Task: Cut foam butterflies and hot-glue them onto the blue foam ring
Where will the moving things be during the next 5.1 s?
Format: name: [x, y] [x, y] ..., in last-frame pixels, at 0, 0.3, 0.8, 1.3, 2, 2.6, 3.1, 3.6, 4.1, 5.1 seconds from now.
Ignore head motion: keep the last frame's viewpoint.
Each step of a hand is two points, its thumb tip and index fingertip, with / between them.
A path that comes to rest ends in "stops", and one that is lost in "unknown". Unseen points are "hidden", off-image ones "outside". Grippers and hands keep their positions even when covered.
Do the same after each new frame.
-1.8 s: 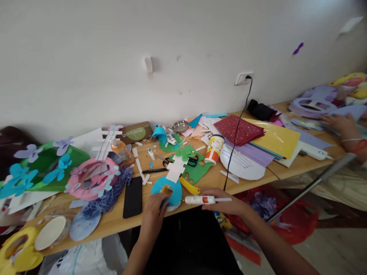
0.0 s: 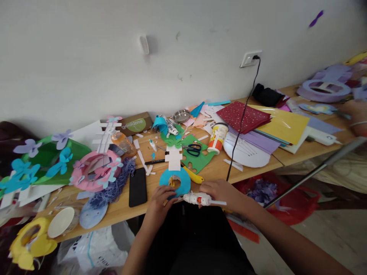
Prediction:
white hot glue gun: [198, 199] [200, 197] [204, 195] [199, 202] [195, 204] [195, 205] [200, 202] [217, 172] stops
left hand: [176, 198]/[177, 196] [173, 198]/[175, 198] [169, 202]/[173, 199] [175, 199]/[178, 198] [175, 196]/[177, 197] [175, 196]/[177, 196] [175, 196]/[177, 197] [168, 207]/[180, 200] [171, 210]/[185, 198] [182, 202]/[191, 192]
right hand: [199, 208]/[204, 198] [202, 202]/[207, 197] [205, 203]/[210, 196] [203, 213]/[204, 202] [201, 204]/[200, 198] [205, 202]/[201, 199] [211, 200]/[207, 198] [217, 176]/[216, 174] stops

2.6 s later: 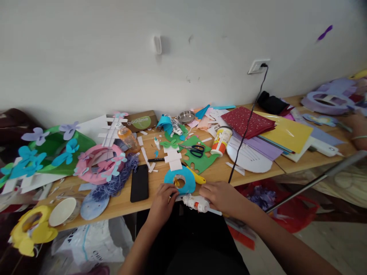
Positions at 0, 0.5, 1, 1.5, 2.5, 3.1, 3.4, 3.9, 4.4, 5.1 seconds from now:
blue foam ring with white fence piece: [179, 180] [179, 180] [180, 181] [180, 180] [178, 179] [177, 179] [178, 180] [178, 180] [176, 180] [176, 197]
white hot glue gun: [197, 203] [202, 201] [221, 173] [220, 172] [222, 173] [221, 166] stops
left hand: [178, 194]/[180, 194] [178, 194]/[180, 194] [170, 204]/[182, 197] [173, 206]/[188, 196] [185, 200]/[194, 191] [174, 201]/[183, 191] [160, 202]/[161, 190] [162, 202]/[160, 190] [163, 184]/[163, 179] [163, 202]/[160, 189]
right hand: [207, 202]/[204, 198] [213, 200]/[210, 198] [220, 177]/[219, 176] [218, 176]/[218, 174] [220, 176]/[219, 176] [219, 175]/[218, 167] [221, 179]/[219, 170] [224, 174]/[227, 163] [232, 179]/[241, 170] [192, 200]/[196, 190]

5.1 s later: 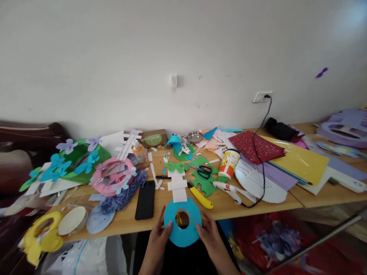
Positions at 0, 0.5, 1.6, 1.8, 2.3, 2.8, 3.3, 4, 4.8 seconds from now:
blue foam ring with white fence piece: [182, 218] [170, 220] [164, 218] [164, 216] [168, 220] [168, 222] [166, 222] [156, 223] [158, 202]
left hand: [170, 221]/[167, 207] [158, 225]/[152, 213] [156, 227]/[148, 216] [155, 226]/[148, 217] [159, 230]/[150, 220] [160, 231]/[150, 220] [160, 226]/[150, 217] [158, 225]/[149, 218] [161, 224]/[150, 213]
right hand: [199, 224]/[203, 214] [201, 226]/[200, 222] [185, 241]/[178, 222] [183, 248]/[176, 229] [188, 230]/[180, 225] [189, 225]/[184, 227] [189, 220]/[185, 226] [189, 232]/[185, 238] [210, 199]/[205, 193]

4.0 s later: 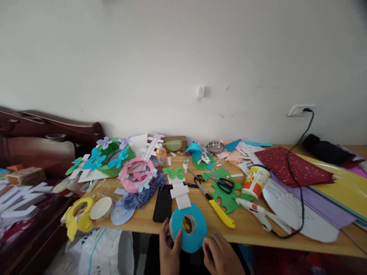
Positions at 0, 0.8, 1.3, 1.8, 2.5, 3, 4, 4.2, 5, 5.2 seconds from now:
blue foam ring with white fence piece: [188, 224] [189, 208] stops
green foam sheet with cutouts: [226, 192] [226, 192] [225, 185] [224, 178] [231, 192] [210, 239] [196, 249] [198, 250] outside outside
left hand: [178, 230]/[168, 220] [181, 229]/[170, 215] [182, 238]/[173, 223] [174, 239]/[168, 227] [186, 227]/[187, 215] [192, 213]/[197, 212] [186, 243]/[192, 233] [184, 237]/[192, 227] outside/[175, 256] outside/[157, 258]
right hand: [211, 245]/[206, 251] [234, 215]/[227, 208] [222, 199]/[221, 201] [228, 178]/[232, 179] [243, 184]/[235, 183] unknown

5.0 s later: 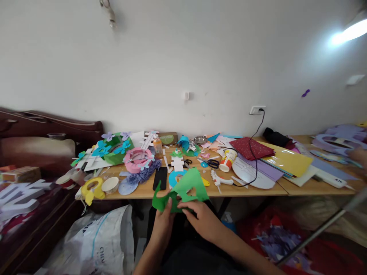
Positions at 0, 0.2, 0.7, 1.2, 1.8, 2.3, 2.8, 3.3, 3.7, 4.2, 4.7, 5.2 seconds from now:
green foam sheet with cutouts: [182, 193] [165, 202] [157, 195] [180, 216] [193, 210] [189, 213] [187, 212] [194, 214] [194, 217] [194, 198] [188, 200] [135, 199]
left hand: [170, 198]/[170, 191] [159, 202]/[158, 195] [150, 203]/[154, 194] [180, 222]/[177, 202] [186, 226]/[186, 215] [180, 212]/[182, 208] [187, 216]/[184, 208] [187, 216]/[186, 211] [191, 220]/[189, 214] [190, 220]/[186, 216] [189, 213]/[193, 226] [141, 206]/[145, 213]
right hand: [183, 212]/[176, 209] [191, 217]/[188, 207] [248, 214]/[240, 209] unknown

